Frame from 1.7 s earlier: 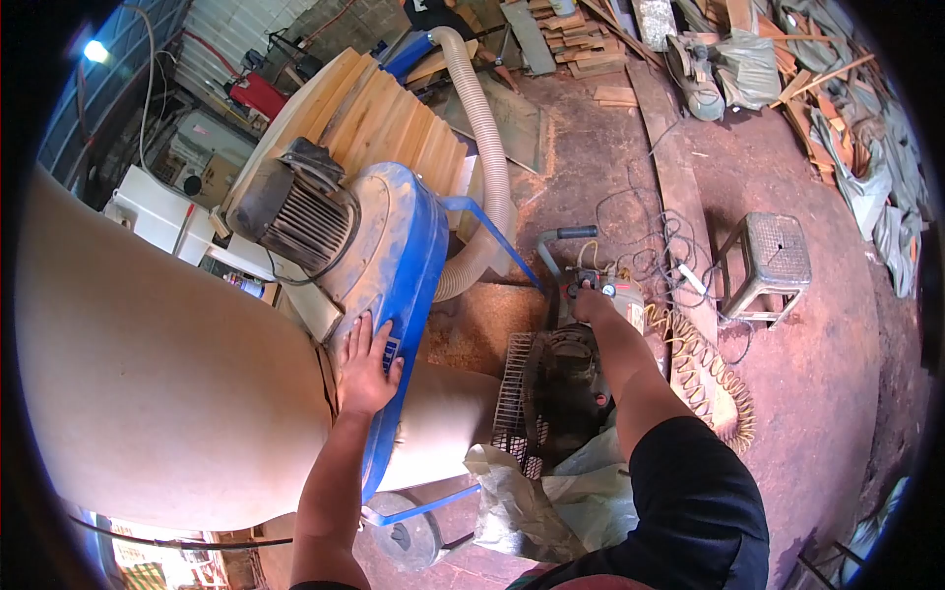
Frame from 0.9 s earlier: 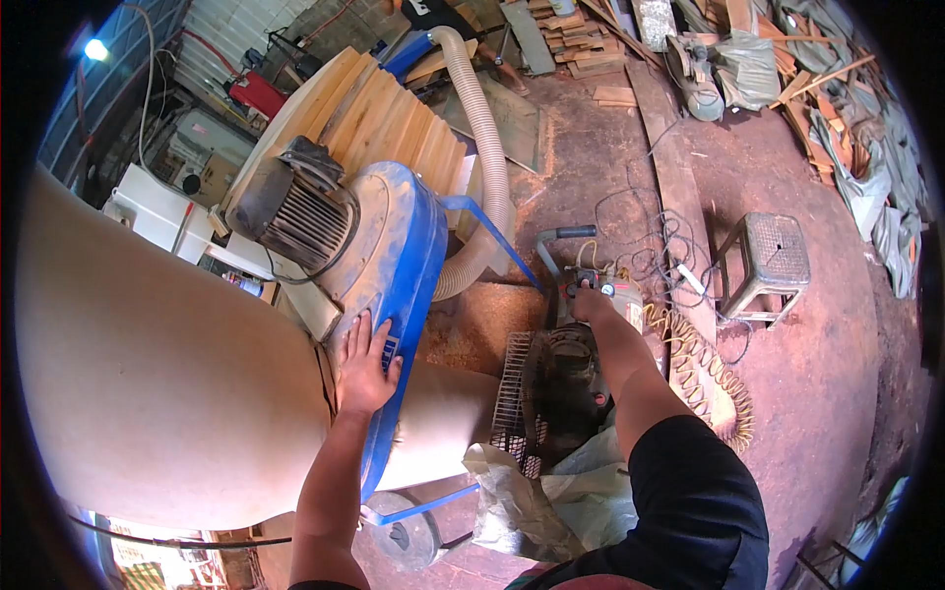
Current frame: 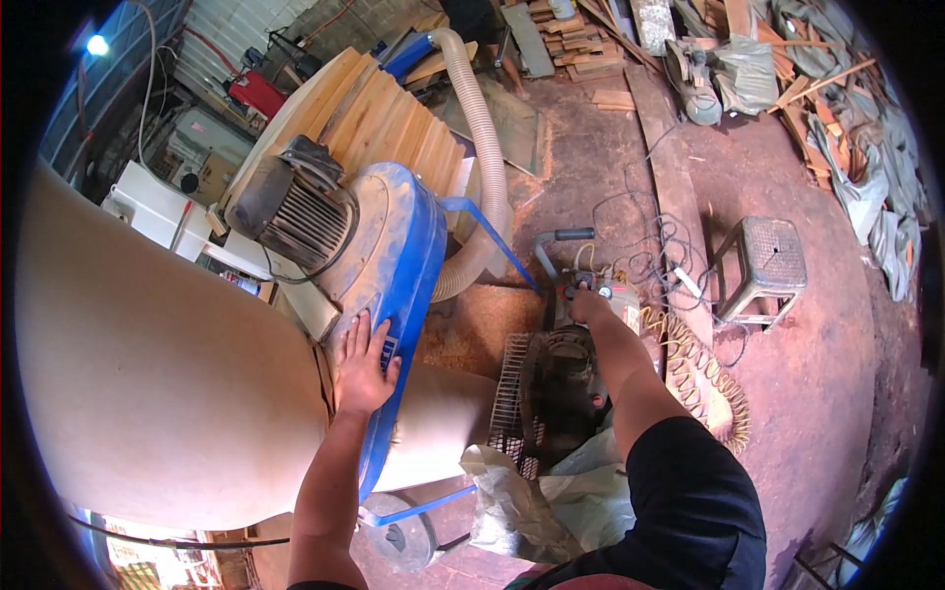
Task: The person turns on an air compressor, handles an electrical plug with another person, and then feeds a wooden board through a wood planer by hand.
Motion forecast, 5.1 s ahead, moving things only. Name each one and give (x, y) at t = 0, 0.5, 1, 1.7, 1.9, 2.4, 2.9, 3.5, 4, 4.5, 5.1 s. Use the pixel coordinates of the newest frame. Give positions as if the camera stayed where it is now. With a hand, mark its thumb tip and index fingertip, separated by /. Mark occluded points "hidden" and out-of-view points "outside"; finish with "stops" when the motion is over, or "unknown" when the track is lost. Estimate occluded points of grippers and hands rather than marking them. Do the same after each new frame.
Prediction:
right hand: (572, 313)/(580, 292) (559, 300)/(562, 286) (576, 431)/(581, 413) outside outside outside unknown

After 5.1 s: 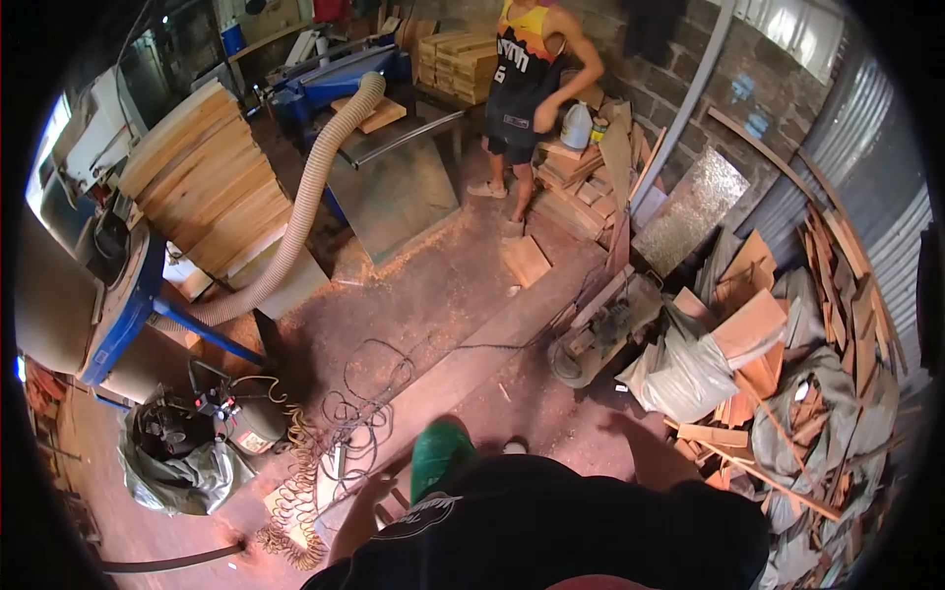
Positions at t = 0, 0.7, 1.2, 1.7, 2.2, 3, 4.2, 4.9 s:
yellow electrical plug with black cord: hidden hidden (580, 23) (580, 23) (578, 28) (539, 65) (506, 76) (500, 71)
left hand: (398, 482)/(392, 483) (370, 273)/(371, 276) (362, 301)/(361, 301) (409, 249)/(404, 254) (394, 277)/(388, 281) (477, 115)/(475, 113) (506, 72)/(501, 71) (493, 66)/(491, 65)
right hand: (593, 426)/(599, 424) (537, 246)/(539, 245) (533, 132)/(537, 139) (575, 79)/(577, 79) (578, 32)/(585, 18) (533, 59)/(538, 57) (507, 71)/(508, 61) (505, 68)/(507, 58)

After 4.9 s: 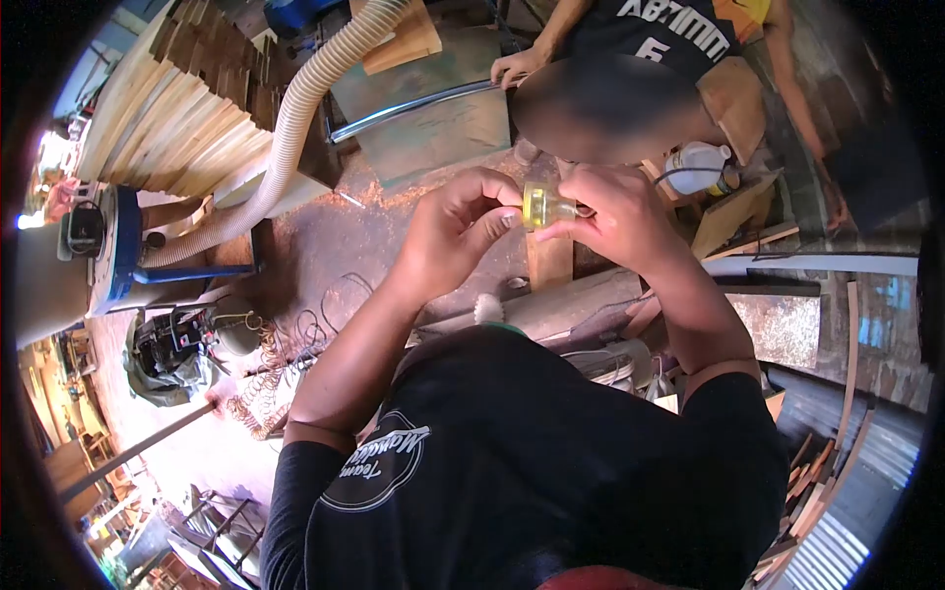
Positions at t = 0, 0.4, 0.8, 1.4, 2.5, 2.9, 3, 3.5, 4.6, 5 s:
yellow electrical plug with black cord: (540, 206) (503, 229) (454, 274) (349, 348) (252, 392) (245, 405) (247, 408) (252, 414) (257, 395) (248, 393)
left hand: (514, 213)/(516, 202) (468, 242)/(465, 227) (419, 277)/(417, 267) (327, 364)/(339, 356) (241, 425)/(215, 390) (240, 434)/(230, 398) (237, 439)/(233, 405) (236, 444)/(249, 410) (243, 422)/(244, 399) (253, 407)/(258, 386)
right hand: (542, 235)/(573, 198) (492, 277)/(533, 231) (445, 312)/(496, 277) (349, 377)/(366, 344) (242, 397)/(229, 378) (232, 424)/(223, 418) (237, 427)/(231, 420) (241, 432)/(238, 425) (246, 407)/(242, 406) (243, 402)/(243, 399)

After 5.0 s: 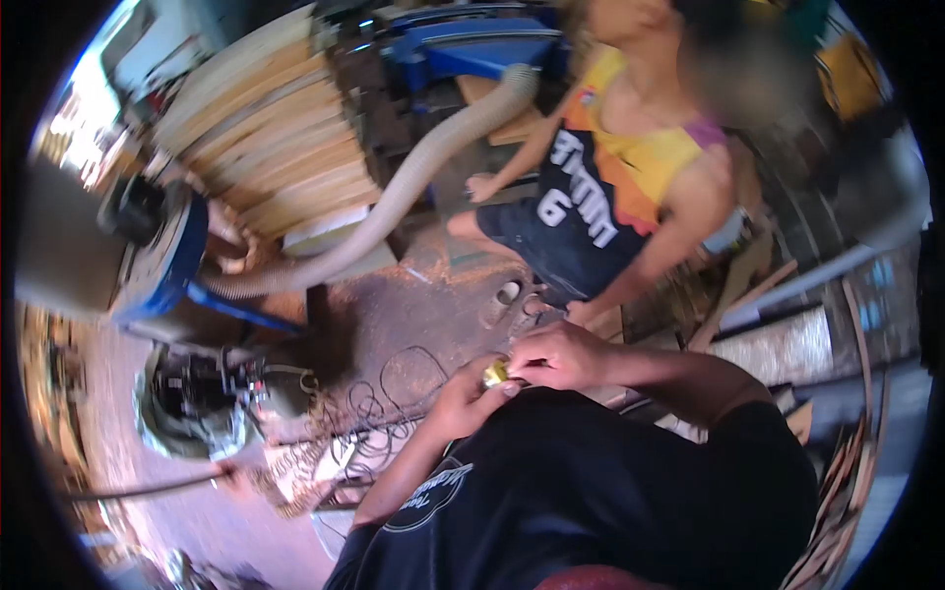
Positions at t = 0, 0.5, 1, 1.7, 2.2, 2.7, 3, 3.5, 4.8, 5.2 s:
yellow electrical plug with black cord: (495, 375) (512, 357) (541, 366) (566, 384) (506, 428) (411, 423) (436, 426) (482, 427) (206, 107) (297, 251)
left hand: (512, 384)/(508, 367) (519, 370)/(516, 353) (562, 379)/(549, 345) (586, 389)/(560, 364) (507, 429)/(480, 417) (452, 416)/(424, 400) (462, 416)/(431, 409) (486, 426)/(468, 425) (247, 104)/(196, 88) (344, 256)/(329, 235)
right hand: (517, 372)/(519, 367) (535, 367)/(539, 362) (548, 373)/(550, 378) (574, 380)/(575, 386) (569, 324)/(581, 337) (427, 422)/(415, 410) (435, 431)/(442, 416) (486, 426)/(498, 426) (518, 327)/(511, 336) (532, 364)/(519, 358)

